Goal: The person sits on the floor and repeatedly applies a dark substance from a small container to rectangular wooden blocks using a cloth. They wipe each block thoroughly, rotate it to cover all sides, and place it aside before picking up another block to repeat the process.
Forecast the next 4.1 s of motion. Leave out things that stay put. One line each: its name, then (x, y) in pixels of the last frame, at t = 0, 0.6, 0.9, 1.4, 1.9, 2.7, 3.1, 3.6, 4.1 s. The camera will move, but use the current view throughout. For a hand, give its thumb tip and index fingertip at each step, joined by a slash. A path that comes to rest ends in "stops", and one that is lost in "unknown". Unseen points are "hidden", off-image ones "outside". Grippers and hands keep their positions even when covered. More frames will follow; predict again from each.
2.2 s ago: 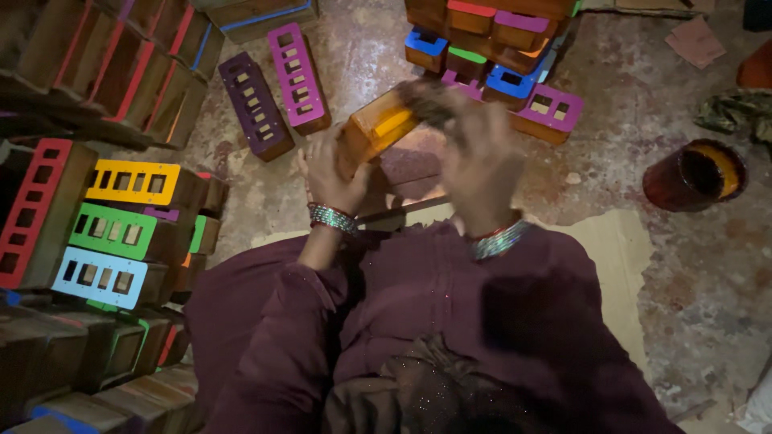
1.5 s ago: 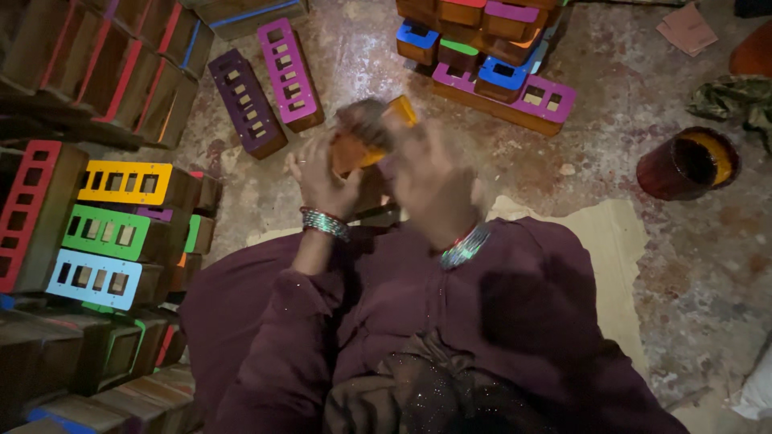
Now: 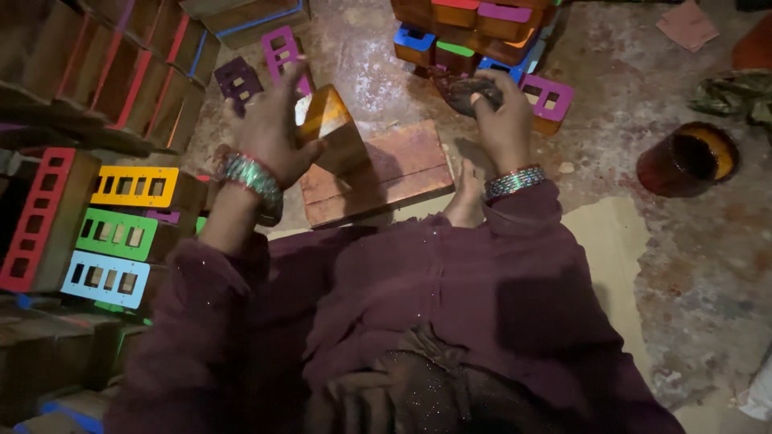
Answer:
dark stained cloth: (468, 93) (466, 98) (461, 95) (486, 97) (487, 102) (530, 63) (469, 112) (430, 140) (385, 197)
wooden block with light blue slotted face: (332, 130) (352, 93) (331, 66) (300, 108) stops
wooden block with yellow slotted face: (134, 188) (134, 188) (134, 188) (134, 188) (141, 194) (371, 139) (390, 163) (370, 167) (370, 167)
left hand: (321, 146)/(298, 61) (351, 144)/(345, 79) (347, 115)/(355, 69) (236, 160)/(208, 155) (218, 163)/(170, 156) (365, 163)/(337, 105) (357, 208)/(344, 159) (314, 141)/(296, 138) (327, 142)/(312, 138)
right hand: (475, 97)/(480, 74) (474, 103)/(478, 78) (470, 103)/(472, 77) (490, 102)/(493, 79) (491, 109)/(491, 90) (533, 72)/(541, 49) (474, 114)/(466, 91) (431, 146)/(419, 131) (414, 201)/(388, 175)

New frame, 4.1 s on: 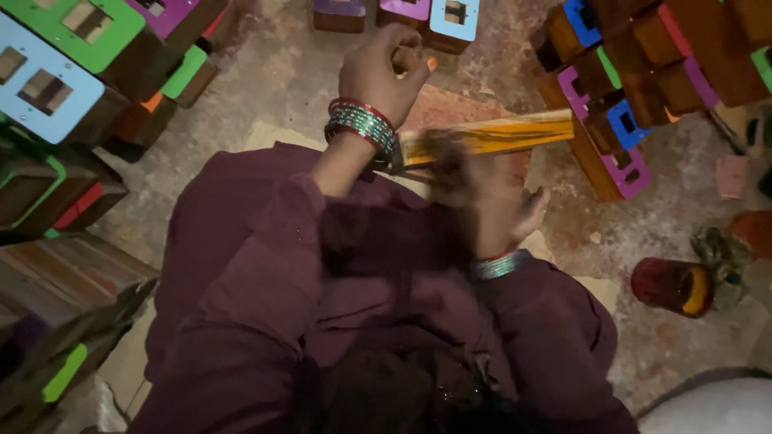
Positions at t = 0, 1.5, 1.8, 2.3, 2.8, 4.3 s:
dark stained cloth: (444, 163) (578, 131) (429, 162) (467, 138) (549, 119) (690, 149)
wooden block with yellow slotted face: (486, 136) (486, 136) (486, 136) (480, 131) (440, 124) (569, 125)
left hand: (430, 60)/(413, 41) (436, 71)/(426, 51) (444, 93)/(432, 58) (409, 144)/(423, 68) (444, 146)/(463, 64) (519, 154)/(530, 77)
right hand: (470, 186)/(467, 144) (584, 144)/(586, 115) (466, 171)/(468, 138) (492, 168)/(494, 129) (560, 134)/(569, 116) (692, 192)/(713, 162)

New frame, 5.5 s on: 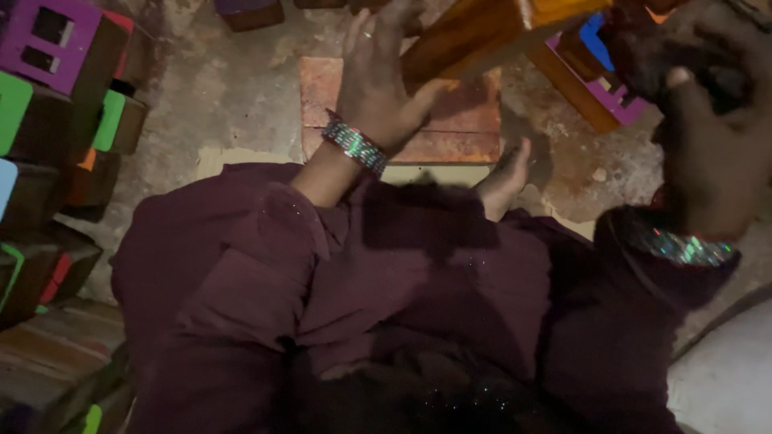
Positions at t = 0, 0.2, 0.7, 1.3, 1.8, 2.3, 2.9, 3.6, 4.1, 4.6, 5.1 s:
dark stained cloth: (682, 63) (603, 57) (550, 38) (551, 25) (484, 61) (442, 127) (539, 70) (550, 83) (539, 56) (457, 63) (518, 58)
wooden block with yellow slotted face: (489, 34) (450, 18) (442, 24) (570, 47) (400, 94) (420, 96) (430, 95) (425, 96) (418, 100) (402, 96) (417, 85)
left hand: (446, 80)/outside (417, 69)/outside (370, 14)/outside (458, 7)/outside (320, 125)/(265, 48) (377, 131)/(325, 47) (370, 135)/(323, 48) (368, 136)/(328, 45) (357, 148)/(339, 48) (327, 129)/(319, 70) (422, 117)/(405, 43)
right hand: (674, 94)/(698, 55) (597, 69)/(620, 29) (555, 47)/(577, 24) (554, 34)/(578, 10) (500, 68)/(515, 33) (479, 132)/(463, 75) (554, 68)/(557, 46) (569, 77)/(571, 53) (549, 64)/(553, 31) (479, 91)/(487, 52) (527, 61)/(535, 43)

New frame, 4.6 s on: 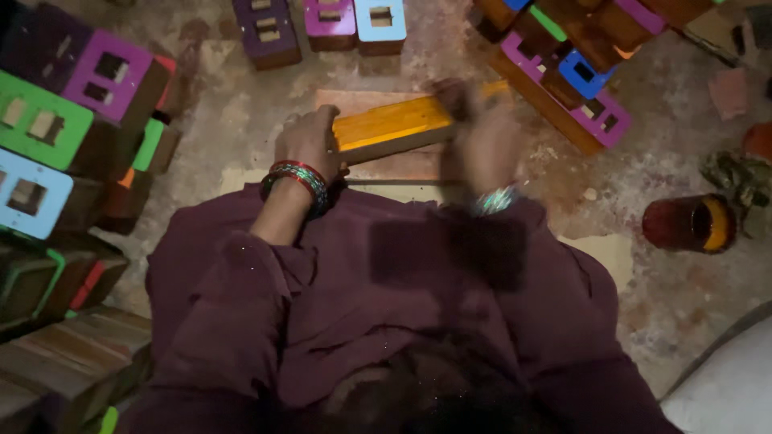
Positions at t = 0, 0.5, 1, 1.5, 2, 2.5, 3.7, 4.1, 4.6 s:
dark stained cloth: (456, 99) (512, 95) (572, 85) (541, 77) (577, 81) (568, 79) (577, 85) (406, 149) (451, 138)
wooden block with yellow slotted face: (408, 125) (406, 115) (410, 52) (428, 56) (435, 72) (447, 90) (459, 55) (409, 113) (432, 126)
left hand: (340, 156)/(336, 106) (426, 146)/(411, 83) (436, 83)/(405, 41) (419, 106)/(405, 59) (425, 122)/(406, 74) (429, 135)/(419, 84) (482, 81)/outside (371, 165)/(322, 78) (385, 174)/(363, 87)
right hand: (476, 122)/(482, 89) (520, 98)/(526, 82) (579, 95)/(585, 65) (558, 122)/(572, 62) (573, 110)/(606, 50) (584, 91)/(614, 45) (580, 95)/(602, 65) (433, 165)/(425, 124) (481, 152)/(470, 124)

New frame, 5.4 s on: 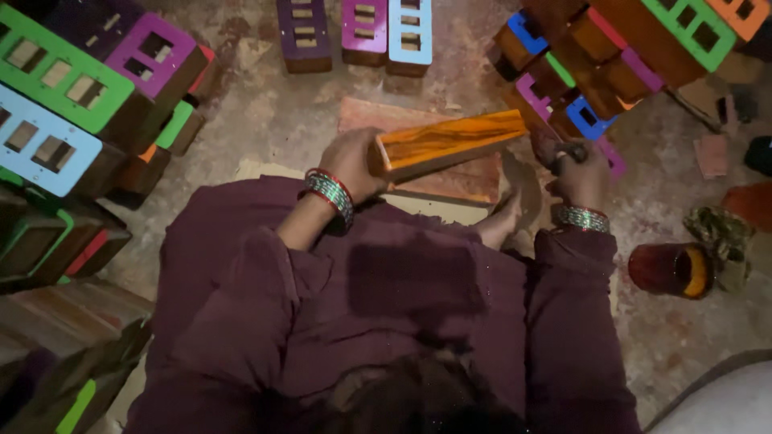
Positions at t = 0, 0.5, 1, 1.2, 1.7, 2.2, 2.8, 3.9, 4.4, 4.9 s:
dark stained cloth: (557, 149) (586, 133) (565, 139) (556, 134) (535, 126) (504, 128) (493, 117) (495, 144) (457, 162) (432, 148)
wooden block with yellow slotted face: (449, 142) (428, 59) (393, 0) outside outside stops
wooden block with green slotted face: (58, 70) (58, 70) (58, 70) (58, 70) (58, 70) (14, 66) (94, 66) (458, 122) stops
left hand: (390, 179)/(384, 133) (389, 80)/(400, 53) unknown
right hand: (562, 149)/(570, 137) (590, 141)/(603, 125) (567, 144)/(577, 125) (559, 139)/(571, 121) (540, 129)/(547, 115) (514, 129)/(524, 111) (502, 121)/(509, 104) (511, 165)/(512, 139) (486, 176)/(491, 156) (476, 173)/(474, 147)

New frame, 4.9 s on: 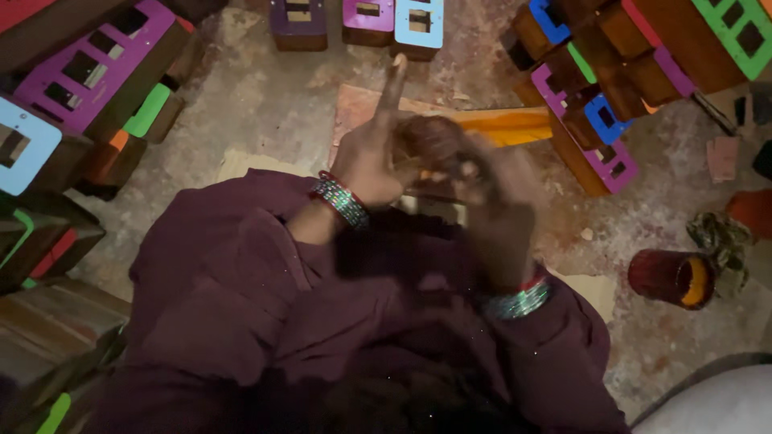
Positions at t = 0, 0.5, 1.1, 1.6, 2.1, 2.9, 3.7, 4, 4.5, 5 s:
dark stained cloth: (439, 147) (439, 136) (439, 135) (551, 119) (570, 162) (664, 262) (707, 289) (675, 286) (670, 287) (673, 279)
wooden block with green slotted face: (476, 133) (480, 132) (465, 133) (457, 133) (449, 128) (456, 132) (451, 127) (465, 130) (453, 127) (541, 116)
left hand: (417, 169)/(392, 64) (423, 175)/(389, 66) (371, 161)/(372, 70) (381, 173)/(385, 86) (366, 148)/(364, 67) (339, 138)/(335, 54) (338, 130)/(341, 49) (373, 128)/(375, 61) (434, 114)/(455, 23) (428, 58)/outside
right hand: (486, 177)/(486, 149) (487, 163)/(488, 138) (477, 155)/(475, 122) (560, 128)/(568, 114) (581, 166)/(582, 155) (676, 267)/(682, 263) (701, 304)/(716, 291) (670, 298)/(683, 290) (645, 292)/(675, 291) (646, 288)/(679, 279)

